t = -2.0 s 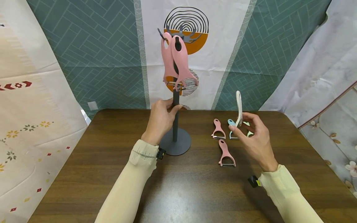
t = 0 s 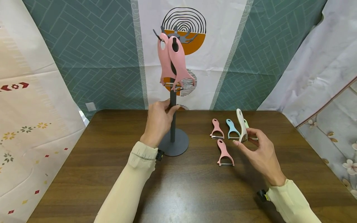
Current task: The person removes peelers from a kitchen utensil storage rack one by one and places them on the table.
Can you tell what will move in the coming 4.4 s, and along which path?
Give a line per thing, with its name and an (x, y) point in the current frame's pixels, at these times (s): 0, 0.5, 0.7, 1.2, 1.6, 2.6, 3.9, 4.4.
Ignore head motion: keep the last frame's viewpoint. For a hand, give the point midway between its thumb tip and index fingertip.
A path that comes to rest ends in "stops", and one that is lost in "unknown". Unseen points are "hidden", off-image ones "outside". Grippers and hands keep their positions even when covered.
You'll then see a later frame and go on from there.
white peeler: (243, 128) (243, 129) (243, 130) (246, 132) (247, 135) (248, 145) (249, 154) (248, 155)
right hand: (238, 137) (238, 140) (239, 141) (241, 142) (243, 144) (244, 152) (244, 162) (244, 162)

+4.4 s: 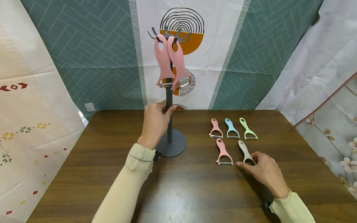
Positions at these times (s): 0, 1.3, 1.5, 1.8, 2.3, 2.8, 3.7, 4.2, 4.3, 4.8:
white peeler: (247, 154) (245, 153) (245, 152) (243, 150) (241, 151) (240, 150) (238, 149) (238, 149) (238, 149) hidden
right hand: (242, 161) (241, 161) (240, 161) (239, 161) (238, 160) (238, 158) (232, 136) (228, 130) (227, 129) (222, 125)

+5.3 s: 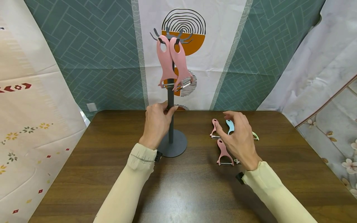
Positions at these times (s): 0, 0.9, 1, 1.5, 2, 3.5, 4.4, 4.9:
right hand: (218, 119) (213, 112) (213, 112) (211, 109) (210, 107) (200, 101) (194, 96) (191, 94)

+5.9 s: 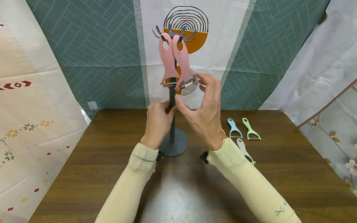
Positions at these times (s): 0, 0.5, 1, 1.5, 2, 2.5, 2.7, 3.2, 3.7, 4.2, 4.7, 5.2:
pink peeler: (183, 62) (183, 62) (183, 62) (183, 62) (183, 62) (184, 62) (184, 61) (186, 59) (188, 63) (191, 68) (195, 75) (201, 83)
right hand: (185, 85) (184, 80) (180, 77) (181, 76) (180, 77) (182, 77) (182, 75) (182, 74) (183, 77) (185, 82) (190, 88) (197, 95)

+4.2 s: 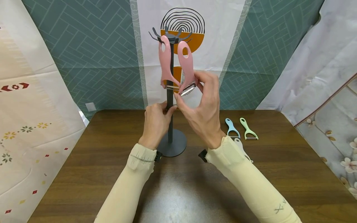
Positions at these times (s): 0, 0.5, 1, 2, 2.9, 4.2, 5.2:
pink peeler: (187, 69) (191, 76) (198, 83) (212, 93) (230, 103) (246, 115) (257, 123)
right hand: (182, 83) (186, 89) (193, 95) (208, 105) (225, 115) (242, 125) (253, 132)

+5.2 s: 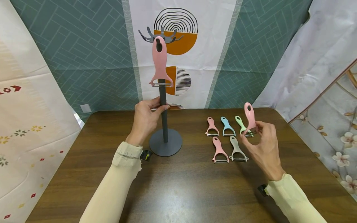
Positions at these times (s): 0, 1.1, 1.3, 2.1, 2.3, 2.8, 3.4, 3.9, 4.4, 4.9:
pink peeler: (250, 120) (257, 129) (257, 131) (258, 139) (258, 141) (258, 147) (257, 150) stops
right hand: (247, 130) (254, 140) (254, 141) (257, 148) (257, 149) (257, 155) (256, 158) (255, 156) (254, 156) (255, 149)

